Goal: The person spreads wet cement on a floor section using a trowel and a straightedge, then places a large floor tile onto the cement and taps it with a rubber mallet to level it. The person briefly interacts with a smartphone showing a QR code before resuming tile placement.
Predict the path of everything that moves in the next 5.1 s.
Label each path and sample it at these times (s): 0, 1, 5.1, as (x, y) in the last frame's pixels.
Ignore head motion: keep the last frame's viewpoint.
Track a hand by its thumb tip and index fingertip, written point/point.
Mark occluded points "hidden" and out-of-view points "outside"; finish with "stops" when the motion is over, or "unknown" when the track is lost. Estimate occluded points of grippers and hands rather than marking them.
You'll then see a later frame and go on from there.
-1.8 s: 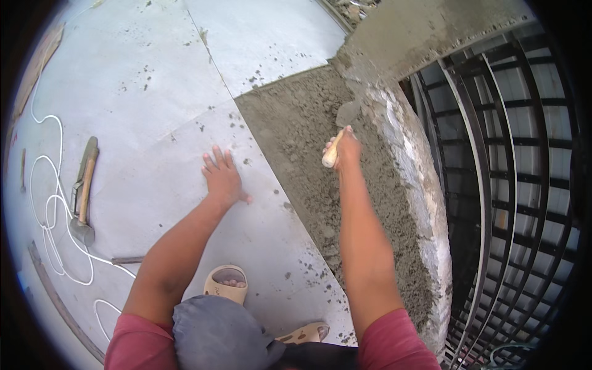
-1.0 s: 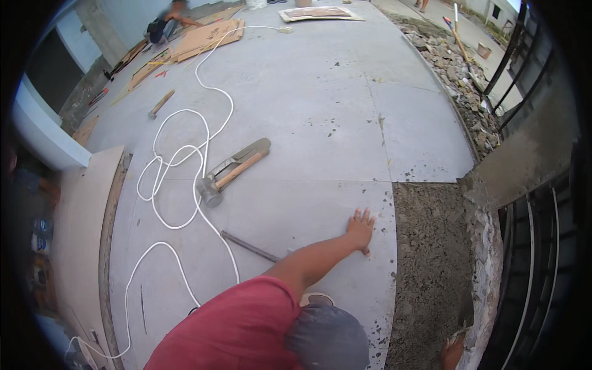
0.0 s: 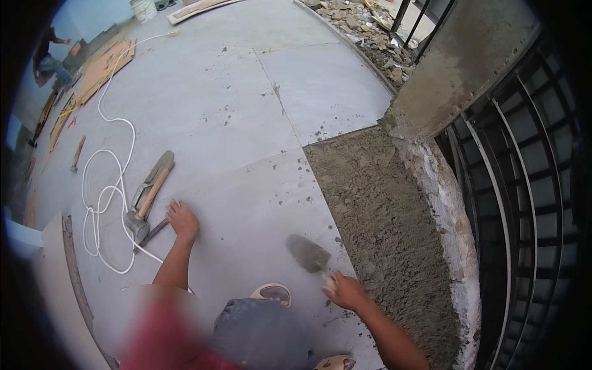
wooden-handled trowel with rounded blade: (314, 260) (292, 213) (292, 213)
long metal straightedge: (350, 44) (350, 44) (247, 252)
dark metal chisel: (154, 231) hidden (139, 114)
left hand: (190, 211)/(179, 201) (255, 155)/(230, 152) (206, 294)/(193, 277)
right hand: (324, 290)/(335, 280) (374, 106)/(379, 103) (405, 316)/(410, 303)

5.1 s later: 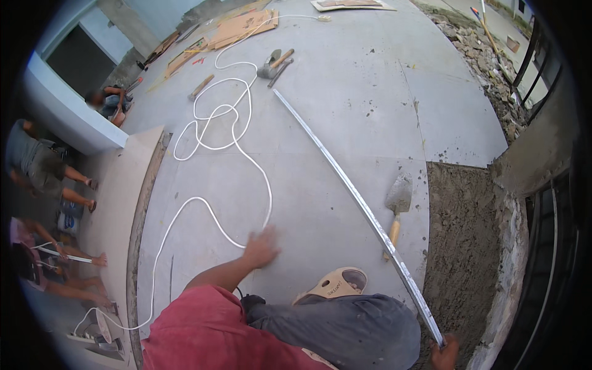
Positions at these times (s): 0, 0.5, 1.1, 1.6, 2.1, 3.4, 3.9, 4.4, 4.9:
wooden-handled trowel with rounded blade: (398, 209) (398, 209) (391, 202) (411, 242) (425, 251) (436, 241) (470, 236) stops
long metal straightedge: (368, 213) (352, 242) (370, 161) (389, 158) (374, 155) (351, 124) (372, 176) (382, 191) (358, 175)
left hand: (277, 248)/(273, 228) (332, 229)/(341, 204) (311, 180)/(296, 175) (343, 172)/(334, 166) (360, 158)/(352, 152) (339, 128)/(339, 121) (360, 175)/(361, 165) (380, 200)/(383, 188) (328, 170)/(328, 162)
right hand: (432, 346)/(441, 338) (436, 343)/(440, 335) (373, 246)/(389, 235) (392, 271)/(402, 271) (399, 282)/(404, 285) (418, 276)/(422, 277) (449, 262)/(458, 261) (451, 262)/(464, 257) (448, 266)/(458, 264)

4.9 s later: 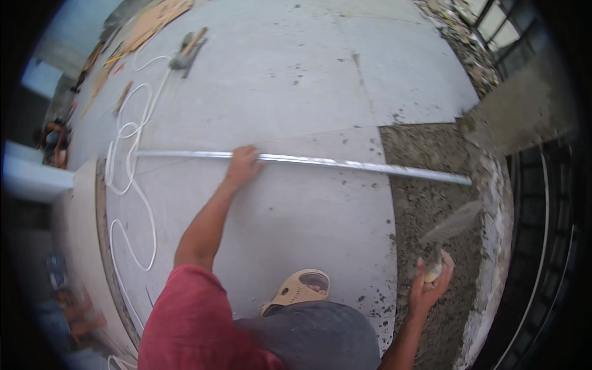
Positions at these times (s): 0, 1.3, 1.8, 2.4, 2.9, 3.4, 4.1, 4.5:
wooden-handled trowel with rounded blade: (447, 233) (359, 132) (352, 139) (364, 219) (361, 205) (351, 139) (360, 116) (368, 175)
long metal straightedge: (301, 160) (330, 146) (334, 160) (345, 233) (344, 216) (332, 159) (333, 141) (339, 192)
left hand: (265, 162)/(262, 154) (249, 163)/(245, 154) (224, 181)/(224, 174) (228, 232)/(231, 223) (228, 218)/(229, 209) (225, 185)/(224, 177) (230, 171)/(228, 164) (230, 205)/(230, 198)
right hand: (423, 262)/(435, 257) (378, 162)/(383, 147) (385, 153)/(380, 152) (392, 240)/(393, 233) (393, 221)/(392, 214) (386, 154)/(382, 148) (383, 129)/(378, 129) (391, 191)/(387, 189)

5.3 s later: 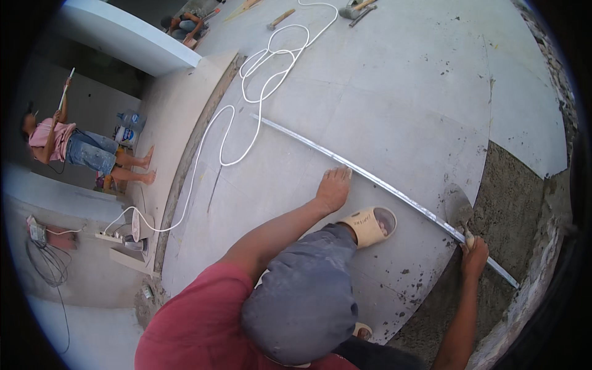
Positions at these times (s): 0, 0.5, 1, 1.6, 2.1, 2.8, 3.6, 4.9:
wooden-handled trowel with rounded blade: (461, 216) (463, 206) (452, 225) (423, 277) (442, 231) (448, 232) (427, 262) (409, 254)
long metal straightedge: (392, 191) (419, 199) (410, 225) (383, 277) (411, 236) (412, 235) (394, 263) (390, 261)
left hand: (343, 187)/(343, 171) (325, 167)/(335, 147) (318, 186)/(317, 182) (295, 229)/(297, 223) (301, 203)/(303, 196) (312, 200)/(312, 194) (293, 217)/(296, 210) (326, 231)/(331, 224)
right hand: (464, 247)/(474, 241) (464, 238)/(475, 236) (453, 257)/(463, 251) (419, 305)/(430, 302) (446, 260)/(453, 256) (450, 260)/(458, 257) (432, 287)/(436, 286) (412, 286)/(423, 283)

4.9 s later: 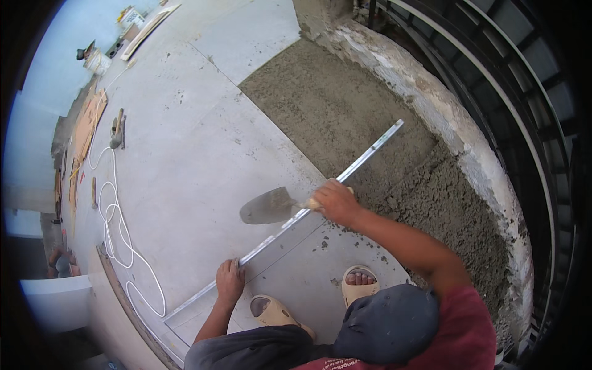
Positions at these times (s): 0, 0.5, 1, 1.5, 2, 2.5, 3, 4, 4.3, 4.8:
wooden-handled trowel with rounded blade: (279, 204) (400, 179) (461, 163) (441, 213) (375, 136) (297, 73) (296, 67) (353, 126) (456, 171) (447, 203)
long metal straightedge: (288, 225) (195, 214) (185, 206) stops
left hand: (240, 270)/(235, 263) (167, 268)/(167, 268) (168, 246)/(163, 240) (118, 295)/(119, 286) (169, 277)/(119, 240) (139, 222)/(113, 196) (132, 206)/(110, 183) (123, 231)/(101, 202) (119, 221)/(99, 197) (121, 212)/(100, 190)
right hand: (318, 210)/(318, 198) (411, 210)/(420, 198) (461, 192)/(470, 188) (442, 237)/(448, 233) (386, 152)/(389, 149) (299, 79)/(309, 79) (302, 70)/(312, 69) (359, 141)/(367, 139) (457, 194)/(466, 187) (444, 228)/(453, 221)

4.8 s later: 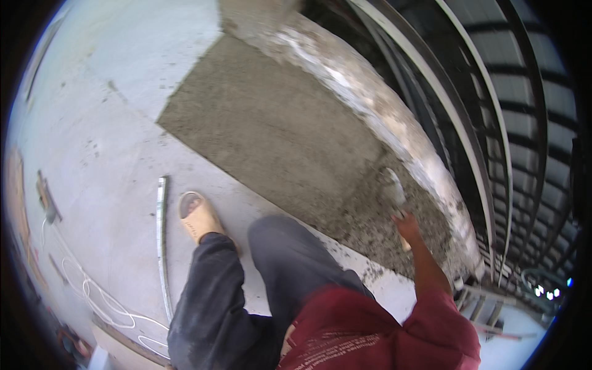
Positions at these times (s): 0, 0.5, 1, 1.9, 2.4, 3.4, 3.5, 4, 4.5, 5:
wooden-handled trowel with rounded blade: (395, 196) (282, 111) (283, 82) (221, 89) (208, 115) (409, 171) (406, 172) (380, 201) (257, 142) (241, 124)
right hand: (394, 219)/(401, 210) (291, 131)/(298, 127) (287, 98)/(297, 94) (223, 84)/(231, 91) (214, 121)/(223, 124) (406, 189)/(413, 183) (404, 189)/(411, 184) (383, 218)/(383, 217) (268, 160)/(274, 154) (258, 123)/(263, 115)

